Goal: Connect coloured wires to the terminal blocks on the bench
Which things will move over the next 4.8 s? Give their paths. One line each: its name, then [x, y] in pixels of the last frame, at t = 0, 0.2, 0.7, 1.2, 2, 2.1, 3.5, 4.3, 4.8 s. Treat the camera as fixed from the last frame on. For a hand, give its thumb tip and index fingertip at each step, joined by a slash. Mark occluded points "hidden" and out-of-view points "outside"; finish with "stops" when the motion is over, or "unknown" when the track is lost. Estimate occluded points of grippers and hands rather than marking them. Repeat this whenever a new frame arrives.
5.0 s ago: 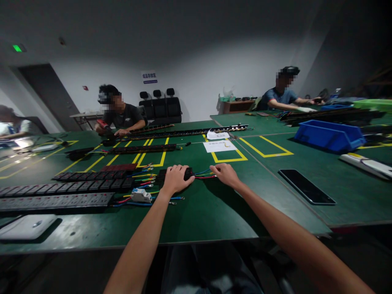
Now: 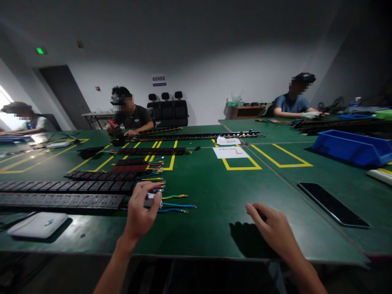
short dark red socket module with coloured wires: [129, 169] [129, 169] [129, 169] [129, 169] [127, 169] [128, 169] [181, 177] stops
left hand: [159, 193]/[161, 186] [166, 212]/[171, 207] [163, 217]/[172, 208] [155, 210]/[161, 206] [141, 175]/[144, 169] [141, 175]/[145, 170] [198, 184]/[199, 176] [206, 181]/[202, 173] [206, 180]/[202, 172]
right hand: [247, 206]/[252, 220] [242, 210]/[249, 224] [246, 214]/[249, 224] [244, 215]/[248, 224] [244, 215]/[249, 228] [244, 216]/[248, 228] [222, 171]/[226, 175] [218, 175]/[218, 177] [218, 175]/[217, 175]

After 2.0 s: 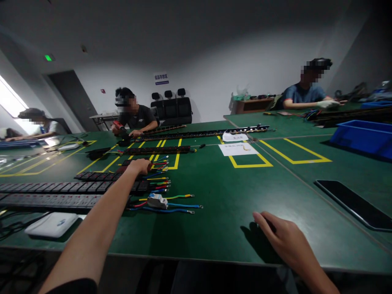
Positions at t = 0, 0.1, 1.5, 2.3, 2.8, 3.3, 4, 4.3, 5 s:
short dark red socket module with coloured wires: [133, 169] [134, 169] [187, 177] stops
left hand: [146, 175]/[150, 169] [147, 175]/[150, 169] [204, 184]/[205, 175] [212, 180]/[208, 172] stops
right hand: [255, 217]/[260, 230] [255, 218]/[259, 230] [229, 169]/[233, 174] [224, 174]/[225, 176] [225, 174]/[224, 174] [225, 174]/[224, 174] [231, 173]/[228, 174] [233, 172]/[229, 172] [230, 174]/[226, 174]

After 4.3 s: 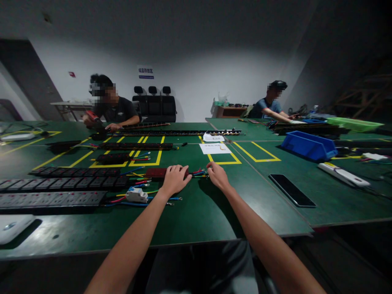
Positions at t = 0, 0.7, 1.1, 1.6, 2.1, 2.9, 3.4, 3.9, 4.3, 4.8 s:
right hand: [210, 169]/[207, 168] [207, 170]/[204, 170] [206, 170]/[205, 170] [206, 167]/[208, 175] [204, 168]/[208, 176] [204, 169]/[207, 176] [203, 170]/[206, 175] [202, 171]/[207, 177] [204, 169]/[203, 174] [205, 164]/[206, 165]

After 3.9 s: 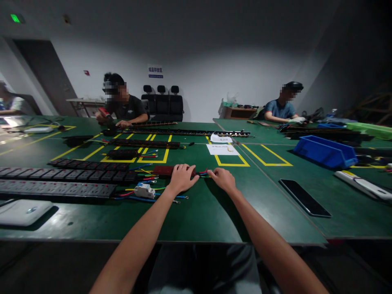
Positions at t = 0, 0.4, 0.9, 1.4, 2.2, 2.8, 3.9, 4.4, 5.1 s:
left hand: [199, 176]/[195, 167] [198, 177]/[195, 166] [195, 171]/[193, 159] [198, 170]/[197, 157] [198, 171]/[197, 158] [203, 175]/[203, 161] [200, 172]/[199, 158] [197, 173]/[197, 160] [197, 174]/[197, 161]
right hand: [208, 171]/[213, 178] [211, 169]/[210, 174] [213, 164]/[213, 166] [216, 160]/[217, 165] [221, 155]/[215, 163] [208, 173]/[207, 167] [207, 172]/[206, 170] [215, 160]/[216, 169] [213, 162]/[216, 173]

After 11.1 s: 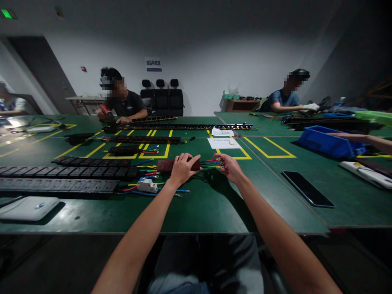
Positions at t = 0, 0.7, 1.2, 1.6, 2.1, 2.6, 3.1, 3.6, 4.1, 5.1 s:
left hand: [201, 169]/[199, 156] [201, 167]/[198, 153] [204, 171]/[199, 154] [207, 172]/[203, 154] [210, 174]/[206, 156] [211, 174]/[208, 156] [212, 174]/[209, 156] [209, 169]/[204, 152] stops
right hand: [219, 155]/[215, 155] [211, 164]/[208, 154] [208, 164]/[205, 159] [210, 165]/[208, 159] [212, 167]/[212, 163] [213, 167]/[212, 161] [213, 167]/[212, 162] [210, 164]/[213, 162] stops

